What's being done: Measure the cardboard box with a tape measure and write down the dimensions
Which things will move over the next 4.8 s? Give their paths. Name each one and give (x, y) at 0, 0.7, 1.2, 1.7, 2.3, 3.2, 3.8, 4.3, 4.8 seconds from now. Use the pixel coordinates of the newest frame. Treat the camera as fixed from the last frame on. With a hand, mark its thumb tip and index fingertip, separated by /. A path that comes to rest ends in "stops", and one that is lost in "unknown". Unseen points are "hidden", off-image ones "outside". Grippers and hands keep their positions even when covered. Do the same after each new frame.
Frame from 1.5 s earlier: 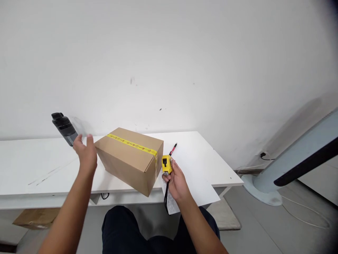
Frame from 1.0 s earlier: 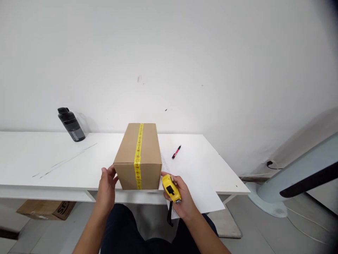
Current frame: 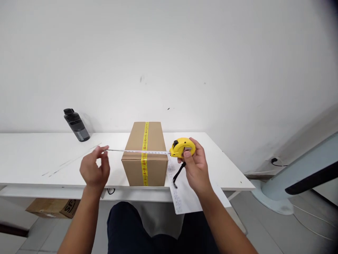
cardboard box with yellow tape: (145, 153) (145, 153) (145, 153) (145, 153) (145, 153) (145, 153) (145, 153) (145, 139) (145, 133)
yellow tape measure: (183, 148) (178, 149) (180, 150) (179, 153) (180, 178) (131, 152) (137, 123) stops
red and black pen: (184, 149) (184, 149) (184, 149) (184, 149) (184, 149) (185, 151) (183, 149) (177, 164) (184, 158)
white sheet of paper with notes: (190, 190) (190, 190) (190, 190) (190, 190) (190, 190) (190, 190) (190, 190) (188, 172) (184, 170)
left hand: (105, 155)/(101, 148) (119, 169)/(123, 158) (120, 168)/(122, 156) (120, 167)/(122, 156) (139, 199)/(144, 198) (140, 156)/(133, 139) (141, 138)/(133, 125) (175, 175)/(169, 165) (173, 174)/(168, 162)
right hand: (186, 150)/(188, 140) (180, 149)/(181, 140) (182, 151)/(183, 142) (182, 156)/(184, 146) (182, 178)/(181, 163) (193, 156)/(186, 149) (187, 153)/(185, 153) (184, 161)/(179, 156) (172, 155)/(177, 162)

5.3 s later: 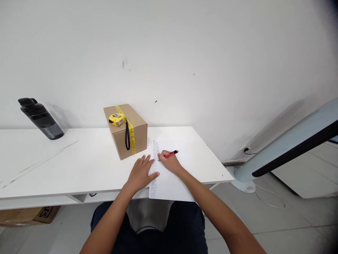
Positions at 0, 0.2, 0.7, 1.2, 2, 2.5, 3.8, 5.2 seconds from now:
yellow tape measure: (117, 119) (117, 119) (117, 119) (117, 119) (117, 119) (117, 119) (123, 121) (178, 188)
red and black pen: (169, 155) (170, 155) (171, 155) (171, 155) (173, 155) (174, 153) (167, 148) (168, 150)
left hand: (158, 173)/(154, 160) (159, 173)/(155, 161) (159, 173)/(154, 161) (159, 173)/(155, 161) (160, 173)/(156, 161) (160, 173)/(156, 161) (123, 122)/(125, 120) (127, 139)/(124, 129)
right hand: (158, 155)/(164, 160) (158, 155)/(164, 161) (159, 155)/(165, 161) (160, 155)/(166, 160) (161, 155)/(168, 159) (163, 155)/(171, 159) (174, 152)/(172, 148) (187, 185)/(175, 176)

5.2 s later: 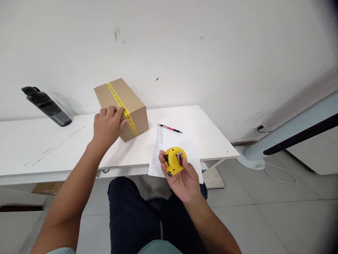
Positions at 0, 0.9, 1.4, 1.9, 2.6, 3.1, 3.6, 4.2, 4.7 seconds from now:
cardboard box with yellow tape: (123, 108) (123, 129) (120, 134) (120, 134) (120, 134) (120, 134) (120, 134) (117, 132) (109, 136)
yellow tape measure: (175, 161) (175, 161) (155, 165) (140, 164) (166, 122) (160, 123) (155, 144) (152, 148) (134, 181)
left hand: (125, 120)/(122, 110) (123, 146)/(121, 125) (129, 184)/(126, 178) (124, 186)/(118, 175) (92, 145)/(98, 137) (102, 146)/(101, 141) (131, 164)/(130, 165) (130, 142)/(122, 131) (117, 145)/(108, 135)
right hand: (183, 157)/(172, 151) (185, 157)/(170, 163) (147, 172)/(146, 171) (133, 167)/(132, 175) (159, 124)/(164, 125) (151, 129)/(156, 130) (143, 155)/(149, 149) (149, 146)/(145, 142) (125, 190)/(124, 175)

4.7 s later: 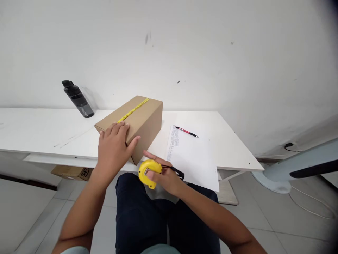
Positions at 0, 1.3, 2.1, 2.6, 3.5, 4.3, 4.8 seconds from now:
cardboard box with yellow tape: (132, 127) (153, 133) (153, 133) (153, 133) (153, 133) (151, 135) (150, 141)
yellow tape measure: (149, 173) (156, 142) (208, 120) (207, 119) (185, 152) (185, 157) (198, 161)
left hand: (138, 136)/(131, 127) (138, 153)/(147, 147) (110, 140)/(119, 134) (112, 145)/(122, 131) (149, 162)/(153, 165) (132, 165)/(126, 151) (111, 153)/(114, 142)
right hand: (142, 179)/(142, 165) (151, 150)/(147, 140) (211, 121)/(207, 123) (209, 122)/(204, 126) (183, 157)/(186, 147) (190, 154)/(184, 157) (205, 158)/(197, 158)

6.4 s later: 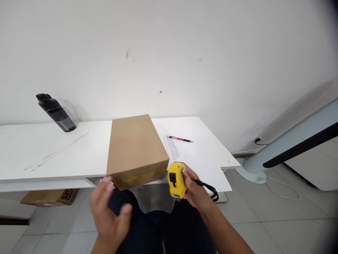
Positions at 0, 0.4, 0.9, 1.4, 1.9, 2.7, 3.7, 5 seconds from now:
yellow tape measure: (177, 180) (162, 197) (192, 143) (182, 150) (181, 149) (179, 187) (186, 154) (179, 139)
red and black pen: (180, 139) (180, 139) (180, 139) (180, 139) (180, 139) (180, 139) (180, 139) (187, 132)
left hand: (128, 201)/(113, 183) (139, 209)/(146, 208) (99, 170)/(99, 171) (108, 180)/(112, 169) (109, 176)/(110, 171) (159, 197)/(157, 201) (190, 158)/(183, 154) (178, 144)/(175, 140)
right hand: (184, 178)/(171, 173) (163, 213)/(160, 192) (194, 146)/(190, 144) (181, 154)/(180, 148) (181, 153)/(179, 149) (178, 202)/(177, 182) (188, 141)/(193, 130) (179, 146)/(180, 147)

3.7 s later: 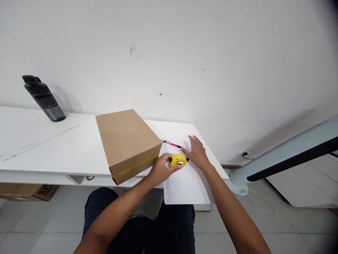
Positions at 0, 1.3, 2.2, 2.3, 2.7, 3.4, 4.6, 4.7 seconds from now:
yellow tape measure: (178, 161) (172, 144) stops
red and black pen: (174, 145) (183, 141) (176, 139) (175, 140) (172, 141) stops
left hand: (181, 166)/(175, 160) (171, 149)/(169, 145) (171, 149)/(171, 144) (171, 148)/(171, 141) stops
right hand: (181, 147)/(187, 136) (172, 152)/(173, 153) (171, 152)/(175, 160) (170, 152)/(175, 161) (169, 153)/(175, 162) (170, 153)/(176, 161) (172, 153)/(180, 160) (172, 153)/(180, 160)

